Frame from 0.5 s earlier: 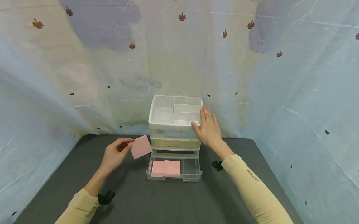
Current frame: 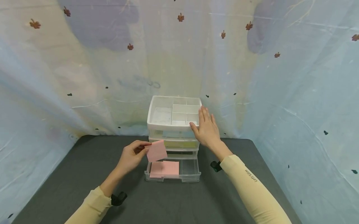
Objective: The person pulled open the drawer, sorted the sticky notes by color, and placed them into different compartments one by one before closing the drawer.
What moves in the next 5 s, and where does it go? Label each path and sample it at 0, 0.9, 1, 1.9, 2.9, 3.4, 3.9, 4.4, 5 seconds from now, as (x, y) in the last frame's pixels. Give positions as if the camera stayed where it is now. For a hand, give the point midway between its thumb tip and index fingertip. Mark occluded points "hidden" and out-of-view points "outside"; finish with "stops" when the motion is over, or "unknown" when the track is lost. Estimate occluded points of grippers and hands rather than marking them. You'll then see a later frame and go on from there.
pink sticky note pad: (156, 151) (180, 164) (181, 165) (188, 167) stops
left hand: (147, 147) (175, 159) (176, 160) (183, 163) (181, 164) (180, 165) (181, 163) (180, 160) (177, 166)

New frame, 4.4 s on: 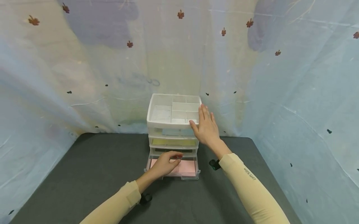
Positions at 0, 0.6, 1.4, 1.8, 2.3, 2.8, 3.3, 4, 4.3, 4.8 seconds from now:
pink sticky note pad: (187, 167) (187, 167) (187, 167) (187, 167) (187, 167) (187, 167) (187, 166) (187, 162) (187, 160) (187, 156)
clear plastic drawer: (173, 169) (173, 169) (173, 169) (173, 169) (173, 169) (173, 169) (173, 168) (173, 163) (173, 161) (174, 157)
left hand: (180, 158) (177, 164) (178, 180) (178, 183) (174, 180) (172, 178) (172, 176) (173, 171) (173, 168) (174, 163)

